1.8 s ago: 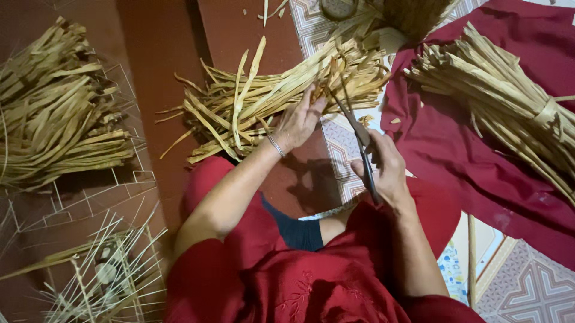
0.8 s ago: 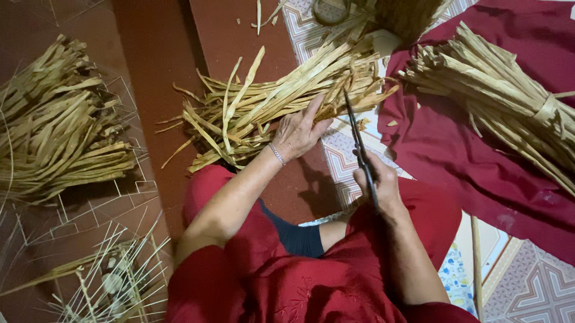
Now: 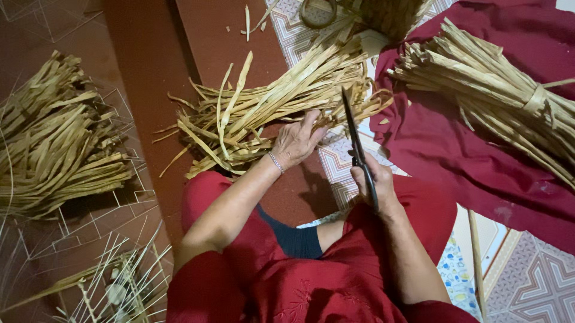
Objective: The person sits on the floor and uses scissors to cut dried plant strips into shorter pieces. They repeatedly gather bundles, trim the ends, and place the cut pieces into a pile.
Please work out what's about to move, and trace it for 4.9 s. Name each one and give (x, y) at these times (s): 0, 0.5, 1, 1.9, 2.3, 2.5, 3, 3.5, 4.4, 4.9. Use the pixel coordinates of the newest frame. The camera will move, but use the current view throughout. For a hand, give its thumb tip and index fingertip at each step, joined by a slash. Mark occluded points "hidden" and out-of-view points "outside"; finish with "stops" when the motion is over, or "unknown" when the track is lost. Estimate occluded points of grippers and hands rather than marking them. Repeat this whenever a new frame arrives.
large black scissors: (358, 149) (360, 150) (360, 147) (369, 154) (365, 150) (374, 147) (361, 153) (387, 146) (359, 140) (361, 137)
handful of long dried plant strips: (314, 121) (313, 123) (317, 129) (310, 126) (314, 129) (313, 125) (312, 127) (311, 110) (290, 112) (279, 111)
left hand: (323, 129)/(318, 109) (320, 130)/(317, 113) (314, 139)/(329, 122) (311, 131)/(312, 110) (314, 141)/(317, 118) (314, 135)/(312, 113) (316, 138)/(317, 115) (305, 120)/(307, 109) (287, 125)/(287, 114) (270, 123)/(272, 118)
right hand: (353, 167)/(354, 153) (355, 171)/(365, 148) (351, 170)/(368, 145) (373, 171)/(371, 152) (361, 166)/(367, 148) (368, 164)/(371, 149) (353, 170)/(364, 145) (393, 161)/(375, 145) (356, 152)/(355, 140) (372, 141)/(350, 134)

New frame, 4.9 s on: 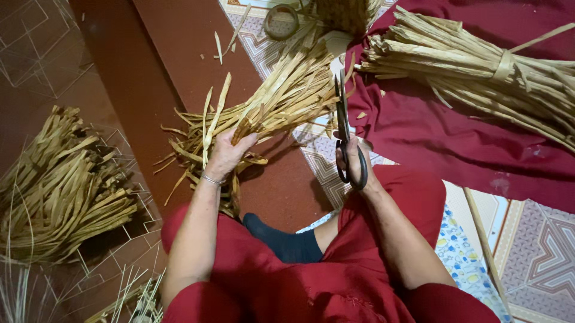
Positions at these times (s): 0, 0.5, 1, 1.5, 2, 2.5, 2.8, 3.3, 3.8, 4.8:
large black scissors: (345, 135) (361, 134) (329, 146) (332, 125) (345, 130) (307, 152) (319, 133) (334, 132) (307, 165) (312, 169)
handful of long dried plant strips: (261, 124) (249, 123) (241, 128) (233, 127) (228, 121) (229, 124) (229, 123) (218, 120) (168, 129) (337, 165)
left hand: (254, 137)/(256, 131) (239, 129)/(236, 136) (224, 124)/(222, 135) (209, 125)/(216, 128) (207, 119)/(212, 126) (217, 121)/(217, 130) (214, 124)/(213, 133) (205, 120)/(207, 125) (185, 121)/(187, 125) (301, 193)/(306, 140)
right hand: (354, 137)/(335, 134) (364, 134)/(348, 135) (339, 131)/(316, 147) (335, 122)/(322, 127) (350, 132)/(331, 131) (320, 146)/(292, 152) (321, 133)/(308, 136) (331, 130)/(325, 135) (313, 176)/(314, 158) (376, 149)/(367, 153)

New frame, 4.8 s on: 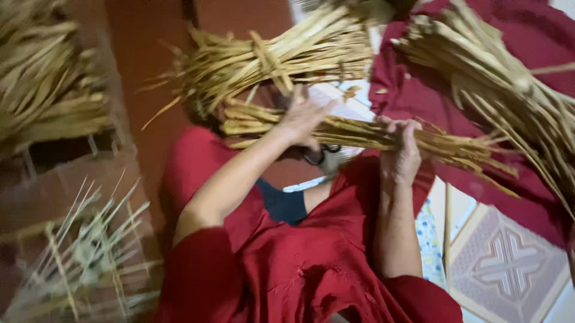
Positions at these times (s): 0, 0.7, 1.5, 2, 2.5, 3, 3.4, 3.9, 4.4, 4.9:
handful of long dried plant strips: (359, 135) (520, 180) (529, 220) (547, 209) (505, 174) stops
single dried plant strip: hidden hidden hidden hidden hidden hidden (339, 50) (361, 72) (367, 78) (362, 84)
left hand: (314, 154)/(336, 101) (411, 101)/(435, 92) (456, 145)/(491, 133) (457, 144)/(502, 114) (323, 96)/(325, 80) (316, 54)/(312, 46) (326, 64)/(326, 58) (340, 61)/(350, 54) (352, 77)/(346, 82) (349, 80)/(346, 83)
right hand: (414, 127)/(402, 129) outside outside (546, 261)/(531, 271) (469, 129)/(468, 130) (386, 99)/(392, 99) (407, 71)/(423, 53) (383, 90)/(387, 76) (389, 86)/(389, 84) (381, 91)/(382, 89)

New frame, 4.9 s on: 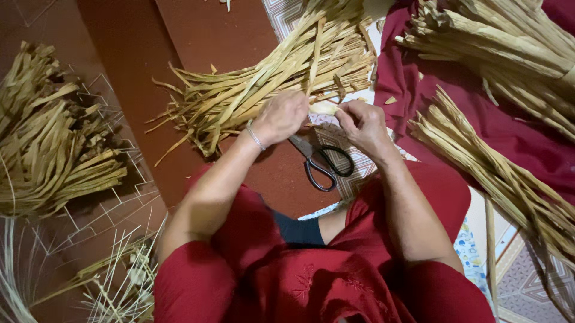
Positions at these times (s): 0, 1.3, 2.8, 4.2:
large black scissors: (316, 158) (316, 158) (316, 158) (358, 149)
single dried plant strip: (320, 108) (327, 121) (326, 119) (291, 91)
left hand: (307, 105)/(305, 107) (326, 126)/(328, 120) (316, 131)/(315, 112) (294, 76)/(298, 66)
right hand: (338, 112)/(340, 110) (334, 118)/(334, 116) (338, 119)/(348, 94) (364, 160)/(363, 146)

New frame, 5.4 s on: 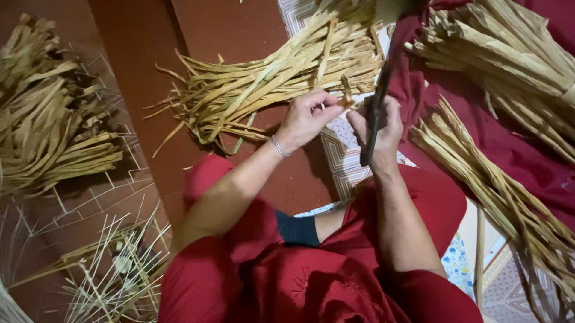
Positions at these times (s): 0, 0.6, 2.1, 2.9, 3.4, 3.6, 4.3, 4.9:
large black scissors: (376, 109) (345, 118) (406, 97) (348, 118) (348, 121) (358, 120) (380, 112) (384, 112)
single dried plant strip: (337, 104) (320, 114) (362, 127) (315, 128) (314, 129) (315, 127) (294, 120) (273, 141)
single dried plant strip: hidden hidden hidden hidden hidden hidden (328, 39) (326, 60)
left hand: (338, 111)/(338, 108) (329, 93)/(329, 90) (354, 142)/(349, 137) (331, 86)/(330, 84) (331, 88)/(331, 90) (327, 81)/(330, 83) (322, 56)/(310, 53) (309, 86)/(302, 80)
right hand: (351, 115)/(368, 103) (334, 136)/(351, 110) (371, 110)/(385, 96) (344, 132)/(343, 115) (343, 134)/(340, 127) (353, 126)/(345, 125) (376, 115)/(362, 115) (369, 112)/(364, 113)

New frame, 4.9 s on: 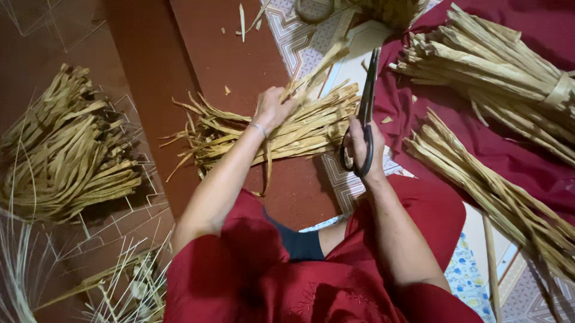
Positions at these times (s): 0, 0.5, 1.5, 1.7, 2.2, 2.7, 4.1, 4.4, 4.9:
large black scissors: (365, 119) (396, 108) (374, 110) (360, 118) (378, 113) (373, 115) (321, 134) stops
single dried plant strip: (269, 157) (274, 192) (295, 166) (296, 146) (303, 159) (306, 156) (285, 149) stops
single dried plant strip: (310, 76) (332, 137) (337, 123) (323, 132) (320, 155) (320, 157) (297, 142) stops
left hand: (297, 101)/(290, 96) (313, 162)/(303, 157) (322, 136)/(316, 125) (317, 117)/(315, 109) (327, 136)/(325, 128) (329, 138)/(327, 131) (299, 111)/(299, 109) (299, 111)/(297, 114) (300, 110)/(302, 113)
right hand: (353, 121)/(349, 122) (364, 110)/(382, 98) (337, 133)/(357, 111) (323, 143)/(344, 119) (339, 130)/(359, 111) (339, 132)/(357, 110) (317, 155)/(326, 130) (316, 156)/(326, 131) (318, 152)/(328, 141)

